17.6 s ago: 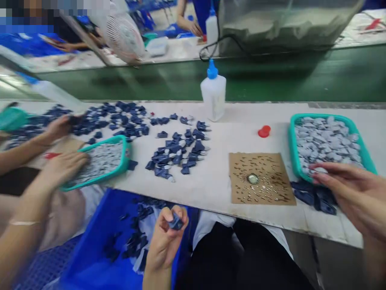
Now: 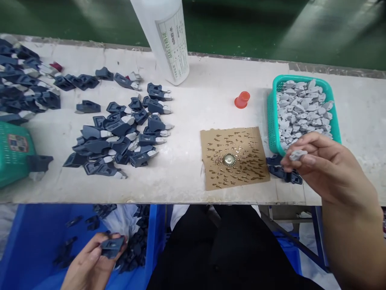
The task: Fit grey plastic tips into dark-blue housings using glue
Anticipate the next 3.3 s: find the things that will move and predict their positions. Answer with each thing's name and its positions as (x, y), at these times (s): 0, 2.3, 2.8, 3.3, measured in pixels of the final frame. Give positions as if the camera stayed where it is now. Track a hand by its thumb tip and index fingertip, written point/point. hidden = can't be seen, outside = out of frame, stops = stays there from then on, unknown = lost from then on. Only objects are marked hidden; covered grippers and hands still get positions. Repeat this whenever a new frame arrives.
dark-blue plastic housing: (112, 246) (194, 193) (198, 190) (203, 194)
grey plastic tip: (297, 155) (232, 162) (227, 173) (221, 188)
left hand: (106, 237)/(110, 242) (206, 205)/(194, 192) (209, 197)/(198, 189) (209, 196)/(203, 194)
right hand: (295, 156)/(295, 149) (238, 168)/(234, 168) unknown

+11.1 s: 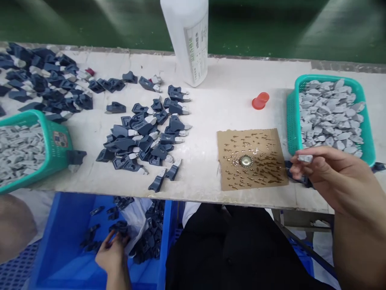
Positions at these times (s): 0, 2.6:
dark-blue plastic housing: (115, 236) (209, 165)
grey plastic tip: (305, 159) (220, 159)
left hand: (124, 220)/(121, 230) (217, 167)/(214, 158)
right hand: (309, 161)/(299, 153) (266, 172)/(264, 165)

